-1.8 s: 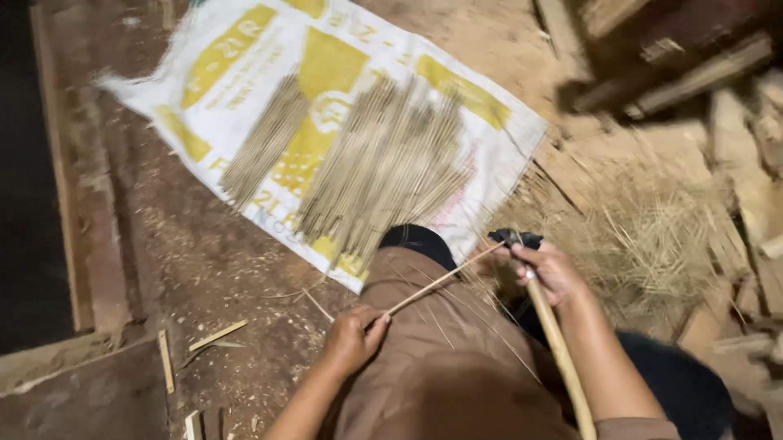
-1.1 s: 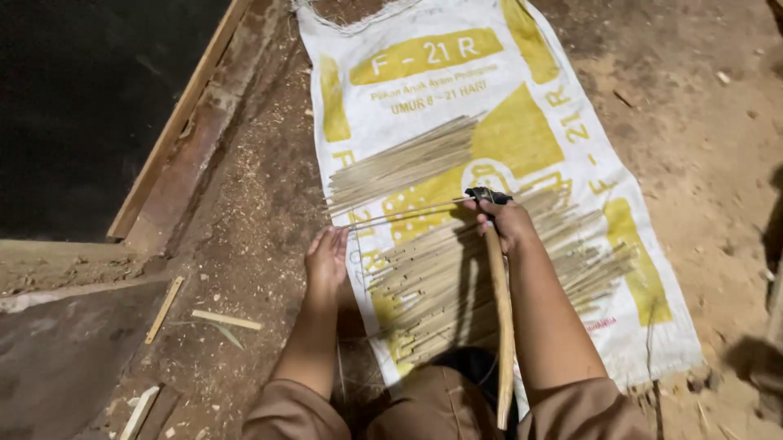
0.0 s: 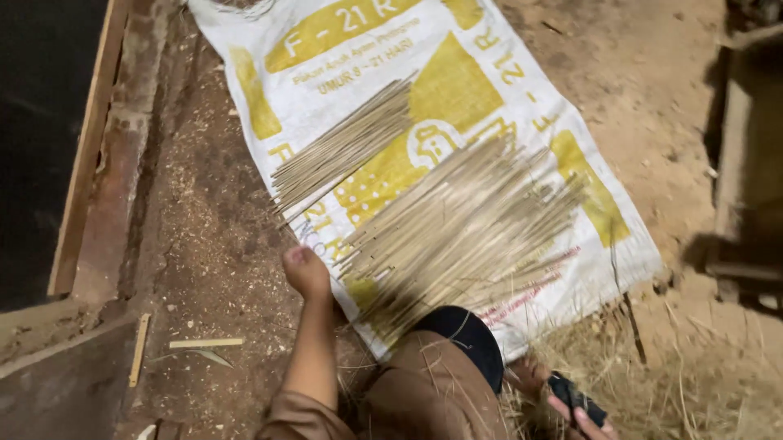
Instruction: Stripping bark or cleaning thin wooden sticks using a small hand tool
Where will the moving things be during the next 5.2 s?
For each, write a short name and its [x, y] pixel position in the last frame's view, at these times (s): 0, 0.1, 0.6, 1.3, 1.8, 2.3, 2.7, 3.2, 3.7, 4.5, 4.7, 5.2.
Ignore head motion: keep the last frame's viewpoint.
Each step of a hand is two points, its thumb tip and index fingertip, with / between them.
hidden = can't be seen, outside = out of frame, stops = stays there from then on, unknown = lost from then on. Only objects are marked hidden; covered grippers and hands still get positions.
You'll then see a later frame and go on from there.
knife with long wooden handle and black-wrapped blade: [585, 418] outside outside outside outside outside outside outside outside outside outside outside
thin bamboo stick: hidden hidden hidden [434, 287] outside outside outside outside outside outside outside outside
thin bamboo stick: hidden hidden hidden [457, 290] outside outside outside [559, 439] stops
left hand: [308, 251]/[307, 249] [325, 265]/[328, 259] [402, 280]/[398, 276] [411, 295]/[409, 297] outside outside outside/[510, 435] outside outside outside outside outside
right hand: [584, 415]/[559, 403] [591, 435]/[562, 419] outside outside outside outside outside outside outside outside outside outside

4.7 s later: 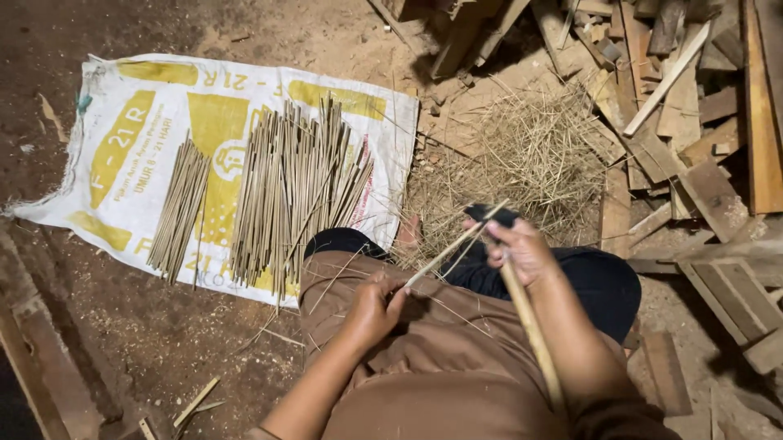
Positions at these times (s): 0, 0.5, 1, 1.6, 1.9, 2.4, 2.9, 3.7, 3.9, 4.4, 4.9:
knife with long wooden handle and black-wrapped blade: [520, 299] [543, 275] [545, 281] [575, 273] [491, 318] [486, 311] [470, 316] [518, 303] [476, 319] [480, 324] [489, 325]
thin bamboo stick: [453, 246] [459, 243] [459, 243] [450, 244] [457, 245] [458, 237] [458, 232] [452, 251] [457, 237] [373, 317] [384, 315]
left hand: [407, 291]/[406, 284] [407, 295]/[412, 290] [403, 296]/[411, 294] [398, 299]/[403, 293] [409, 287]/[414, 284] [412, 285]/[413, 282] [413, 284]/[412, 283] [401, 298]/[395, 290] [408, 293]/[405, 280] [415, 289]/[414, 280] [421, 294]/[419, 295]
right hand: [479, 224]/[487, 224] [514, 191]/[517, 189] [508, 197]/[509, 192] [537, 173]/[544, 183] [450, 254]/[457, 251] [444, 254]/[451, 249] [432, 259]/[441, 255] [479, 235]/[484, 232] [433, 265]/[435, 261] [444, 264]/[446, 258] [449, 264]/[452, 261]

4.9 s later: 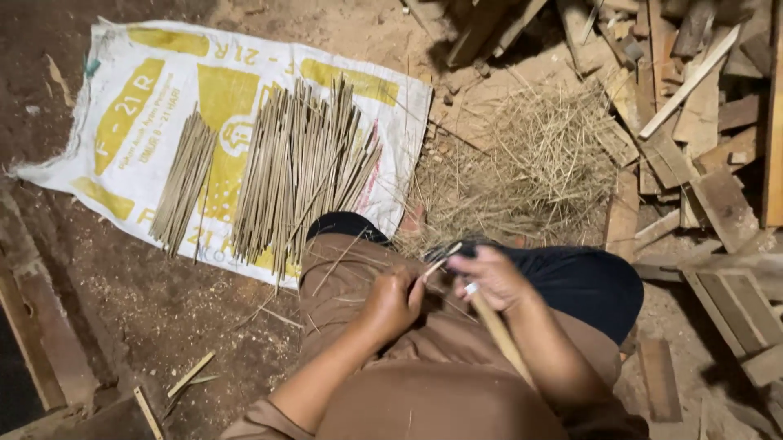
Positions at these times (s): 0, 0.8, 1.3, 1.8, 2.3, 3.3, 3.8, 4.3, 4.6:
knife with long wooden handle and black-wrapped blade: [489, 318] [491, 308] [532, 308] [551, 296] [572, 291] [547, 290] [559, 287] [545, 287] [478, 322]
thin bamboo stick: [385, 299] [320, 264] [475, 234] [463, 238] [463, 248] [464, 246] [461, 244] [464, 242] [459, 237]
left hand: [424, 282]/[422, 282] [373, 242]/[379, 241] [400, 279]/[402, 251] [405, 285]/[403, 283] [406, 296]/[404, 297] [414, 294]/[420, 290] [407, 295]/[410, 293] [410, 290]/[415, 291] [412, 290]/[419, 280]
right hand: [455, 254]/[458, 252] [473, 225]/[444, 233] [505, 231]/[506, 227] [522, 207]/[526, 206] [547, 192]/[549, 189] [515, 198]/[511, 195] [528, 193]/[526, 189] [510, 199]/[511, 196] [442, 262]/[449, 262]

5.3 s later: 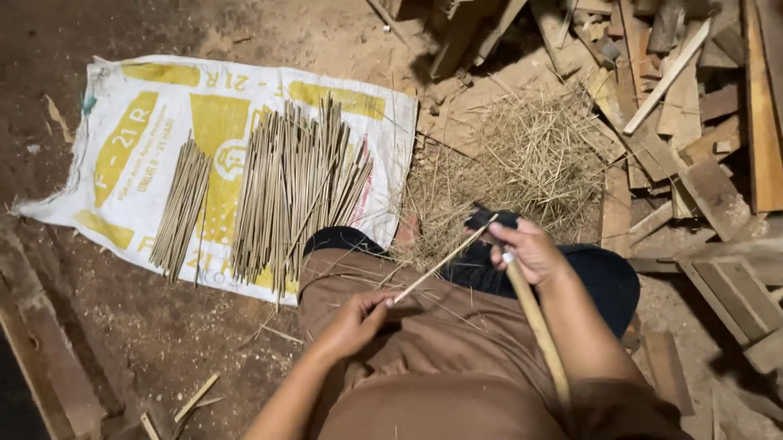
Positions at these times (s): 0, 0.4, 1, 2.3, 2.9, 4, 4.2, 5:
knife with long wooden handle and black-wrapped blade: [529, 303] [513, 308] [529, 299] [522, 306] [498, 316] [501, 307] [522, 303] [384, 234]
thin bamboo stick: [442, 262] [410, 285] [394, 264] [464, 238] [463, 235] [423, 262] [416, 268] [282, 245]
left hand: [391, 302]/[402, 296] [415, 288]/[415, 288] [401, 274]/[400, 262] [405, 298]/[407, 297] [409, 292]/[414, 296] [368, 314]/[366, 306] [356, 321]/[354, 317] [267, 301]/[265, 295]
right hand: [487, 229]/[489, 226] [472, 234]/[472, 230] [541, 208]/[482, 214] [484, 228]/[492, 228] [458, 251]/[458, 244] [456, 243]/[454, 239] [486, 223]/[484, 218] [317, 193]/[316, 190]

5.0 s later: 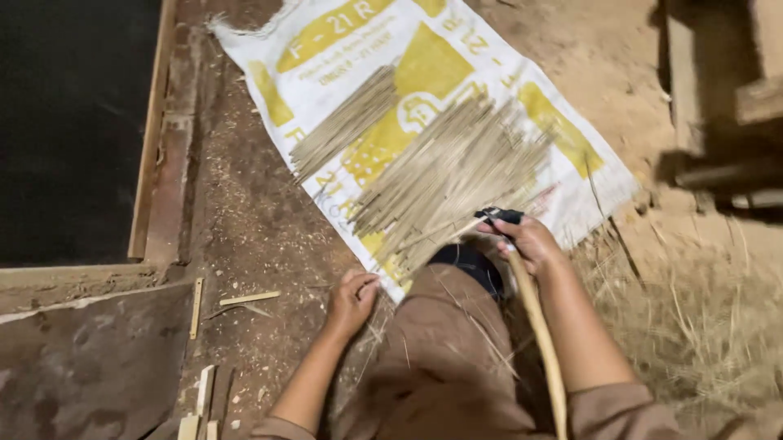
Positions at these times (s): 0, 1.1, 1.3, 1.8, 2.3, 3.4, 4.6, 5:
knife with long wooden handle and black-wrapped blade: [533, 312] [568, 315] [572, 358] [615, 409] outside outside outside outside
thin bamboo stick: [451, 221] [451, 221] [459, 219] [575, 295] [670, 373] [669, 412] [657, 390] [596, 389]
left hand: [377, 285]/[379, 278] [382, 183]/[380, 183] [439, 227]/[440, 221] [498, 303]/[499, 299] [570, 384]/[567, 379] [577, 419]/[564, 419] [565, 403]/[558, 394] [519, 394]/[516, 387]
right hand: [495, 223]/[492, 216] [552, 267]/[543, 266] [563, 314]/[550, 305] [619, 330]/[609, 327] [590, 378]/[593, 377] [668, 403]/[675, 406] [589, 393]/[592, 395] [663, 400]/[662, 393]

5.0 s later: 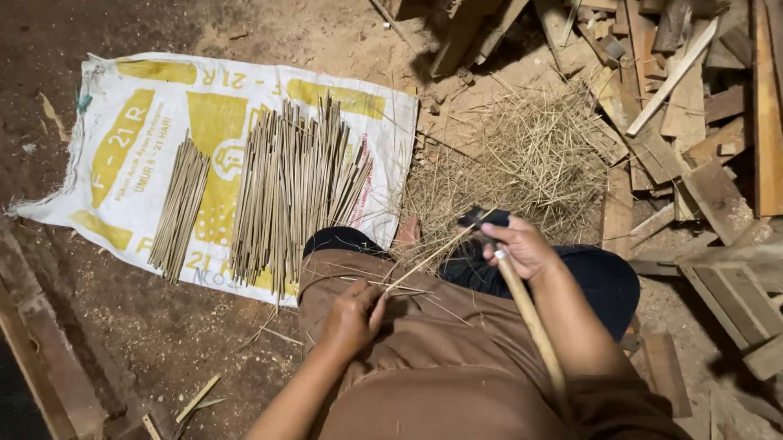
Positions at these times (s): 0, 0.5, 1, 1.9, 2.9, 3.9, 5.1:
knife with long wooden handle and black-wrapped blade: [524, 303] [551, 283] [506, 309] [481, 322] [496, 312] [471, 326] [522, 306]
thin bamboo stick: [431, 257] [356, 244] [342, 261] [459, 233] [447, 239] [445, 246] [433, 273]
left hand: [386, 301]/[385, 297] [356, 245]/[368, 246] [342, 259]/[352, 257] [411, 288]/[409, 286] [403, 294]/[403, 292] [401, 299]/[407, 290] [391, 316]/[404, 318]
right hand: [481, 229]/[481, 225] [529, 214]/[523, 213] [474, 232]/[456, 234] [440, 261]/[439, 254] [451, 240]/[454, 236] [430, 270]/[440, 265] [479, 234]/[479, 226]

